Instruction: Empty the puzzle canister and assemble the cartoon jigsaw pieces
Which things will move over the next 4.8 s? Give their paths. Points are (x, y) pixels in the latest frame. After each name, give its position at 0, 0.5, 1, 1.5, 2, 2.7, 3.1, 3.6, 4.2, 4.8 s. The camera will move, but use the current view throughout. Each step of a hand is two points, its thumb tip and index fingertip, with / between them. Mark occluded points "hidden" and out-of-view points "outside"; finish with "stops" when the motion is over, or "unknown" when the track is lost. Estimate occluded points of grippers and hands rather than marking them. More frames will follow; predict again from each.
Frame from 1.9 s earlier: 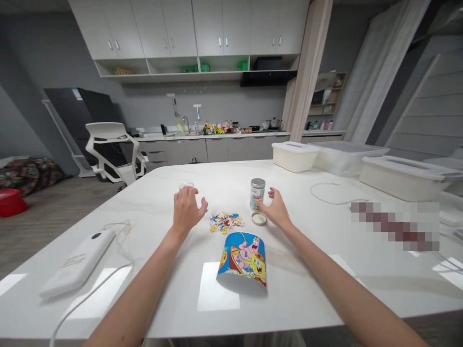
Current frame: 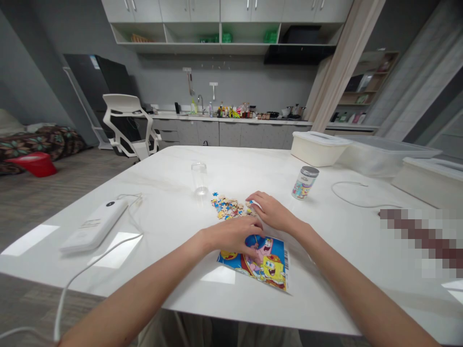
cartoon picture sheet: (257, 260) (240, 249) (242, 261) (238, 258) (238, 240) (253, 266) stops
pile of jigsaw pieces: (231, 207) (231, 207) (231, 207) (231, 207) (231, 207) (240, 210) stops
left hand: (260, 260)/(264, 243) (237, 243)/(240, 232) (227, 253)/(230, 235) (226, 243)/(230, 233) (226, 230)/(230, 225) (234, 213)/(236, 201) (237, 223)/(240, 208) (231, 207)/(232, 206) (233, 210)/(235, 206) (228, 201)/(231, 200)
right hand: (253, 204)/(245, 203) (250, 243)/(255, 233) (257, 252)/(255, 234) (252, 250)/(257, 238) (253, 243)/(247, 237) (264, 263)/(256, 257) (265, 262)/(255, 258) (265, 263)/(254, 257) (265, 263)/(256, 254) (264, 263)/(257, 253)

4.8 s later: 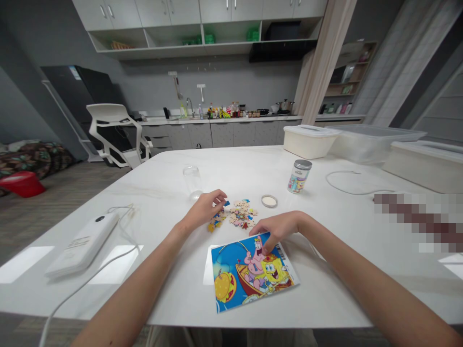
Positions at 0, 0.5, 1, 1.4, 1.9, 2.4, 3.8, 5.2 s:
cartoon picture sheet: (252, 271) (244, 252) (231, 219) (172, 229) (179, 227) (190, 220) (186, 220) (193, 215)
pile of jigsaw pieces: (237, 213) (233, 211) (232, 213) (231, 215) (230, 216) (237, 213) (245, 217) (247, 220)
left hand: (224, 203)/(227, 202) (218, 217)/(214, 215) (220, 208)/(220, 203) (169, 216)/(168, 215) (189, 221)/(191, 212) (220, 222)/(219, 215) (210, 218)/(211, 222) (231, 215)/(235, 214)
right hand: (265, 264)/(258, 254) (253, 242)/(248, 239) (244, 210)/(242, 211) (245, 205)/(241, 204) (241, 218)/(236, 209) (247, 203)/(242, 199) (249, 206)/(243, 201) (247, 204)/(242, 208)

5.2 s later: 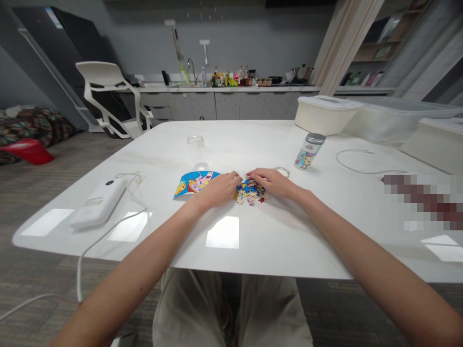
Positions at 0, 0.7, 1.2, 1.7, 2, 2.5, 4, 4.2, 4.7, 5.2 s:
left hand: (235, 186)/(238, 185) (253, 194)/(250, 189) (224, 180)/(211, 186) (251, 189)/(244, 193) (250, 200)/(240, 199) (244, 205)/(238, 195) (241, 197)/(234, 204) (242, 193)/(235, 195) stops
right hand: (252, 176)/(246, 180) (250, 184)/(245, 179) (256, 180)/(246, 179) (252, 190)/(244, 186) (250, 185)/(242, 184) (254, 181)/(248, 182) (253, 184)/(245, 184) (253, 182)/(245, 182) (248, 190)/(240, 190) (249, 189)/(241, 188)

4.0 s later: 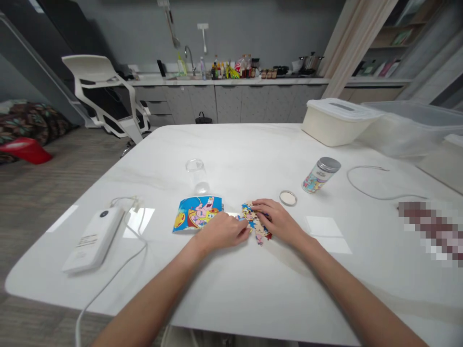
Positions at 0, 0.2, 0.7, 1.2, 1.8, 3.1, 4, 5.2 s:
left hand: (245, 229)/(238, 234) (247, 225)/(239, 224) (246, 228)/(240, 224) (246, 228)/(240, 224) (244, 228)/(239, 223) (241, 226)/(238, 218) (240, 227)/(237, 221) (236, 227)/(241, 219)
right hand: (258, 213)/(250, 211) (258, 211)/(249, 210) (253, 223)/(245, 221) (254, 221)/(246, 219) (255, 211)/(249, 210) (258, 213)/(251, 209) (256, 212)/(249, 206) (254, 222)/(246, 213)

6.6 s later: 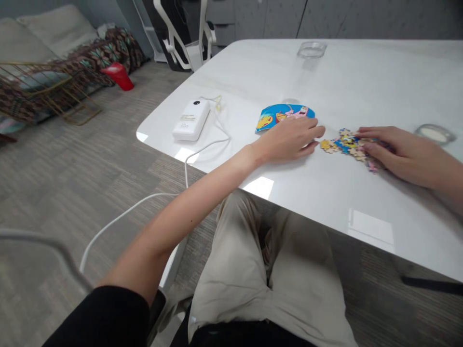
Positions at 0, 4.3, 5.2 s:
pile of jigsaw pieces: (351, 147) (407, 147) (347, 142)
left hand: (316, 142)/(313, 141) (253, 270)/(259, 254) (309, 126)/(312, 131)
right hand: (361, 144)/(351, 137) outside (362, 144)/(348, 135)

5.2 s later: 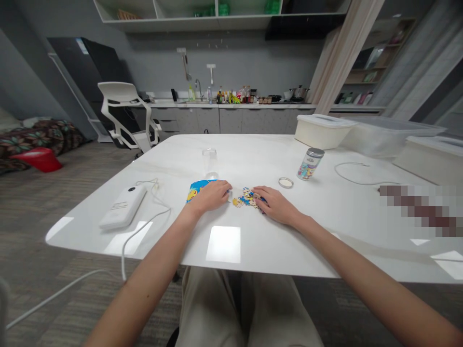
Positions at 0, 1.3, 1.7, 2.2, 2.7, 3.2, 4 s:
left hand: (225, 193)/(230, 194) (233, 205)/(234, 199) (235, 205)/(236, 204) (238, 206)/(239, 202) (235, 197)/(233, 196) (238, 208)/(243, 209) (235, 202)/(230, 208)
right hand: (256, 198)/(249, 193) (248, 202)/(240, 193) (245, 206)/(240, 203) (246, 200)/(242, 203) (248, 204)/(243, 205) (252, 199)/(245, 199) (252, 201)/(247, 202)

